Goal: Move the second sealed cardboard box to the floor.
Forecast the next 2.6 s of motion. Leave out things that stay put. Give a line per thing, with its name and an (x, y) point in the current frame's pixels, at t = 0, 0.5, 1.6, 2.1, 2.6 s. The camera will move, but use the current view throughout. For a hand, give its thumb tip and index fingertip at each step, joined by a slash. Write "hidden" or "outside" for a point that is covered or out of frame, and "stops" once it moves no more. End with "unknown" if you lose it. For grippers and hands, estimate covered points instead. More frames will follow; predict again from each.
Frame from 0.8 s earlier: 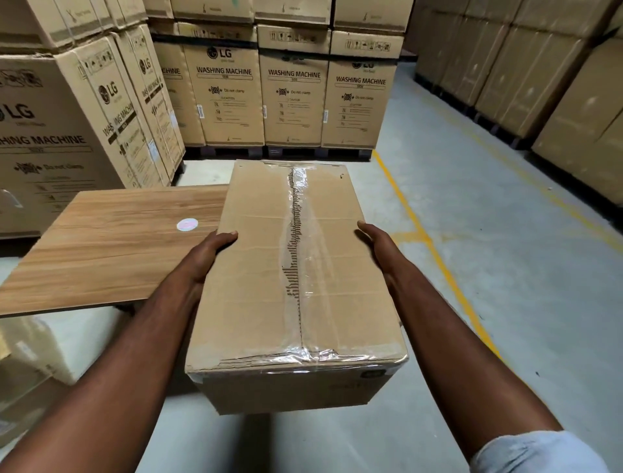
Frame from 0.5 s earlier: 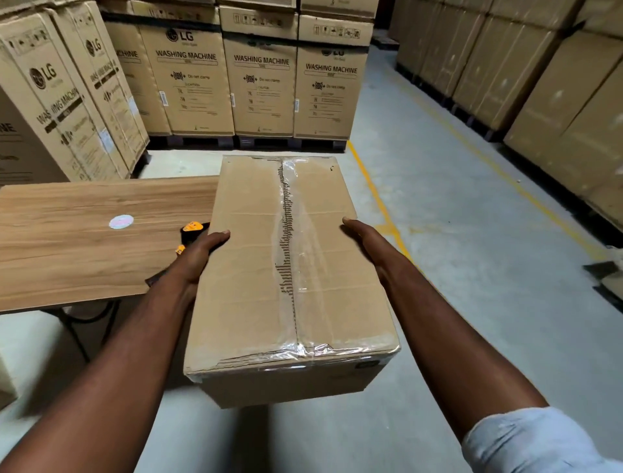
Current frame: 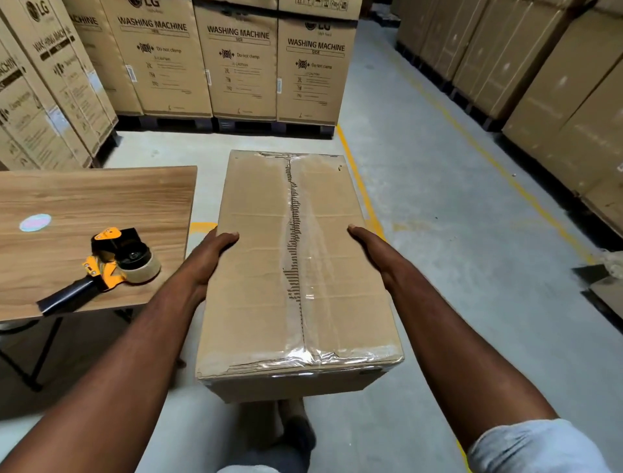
taped brown cardboard box: (295, 257) (343, 209) (382, 226) (362, 255) (349, 268)
left hand: (237, 238)/(245, 231) (304, 198)/(305, 191) (359, 223)/(353, 215) (338, 262)/(336, 251) (333, 270)/(332, 263)
right hand: (350, 229)/(347, 232) (381, 193)/(374, 201) (403, 223)/(403, 224) (379, 251)/(380, 251) (365, 270)/(367, 269)

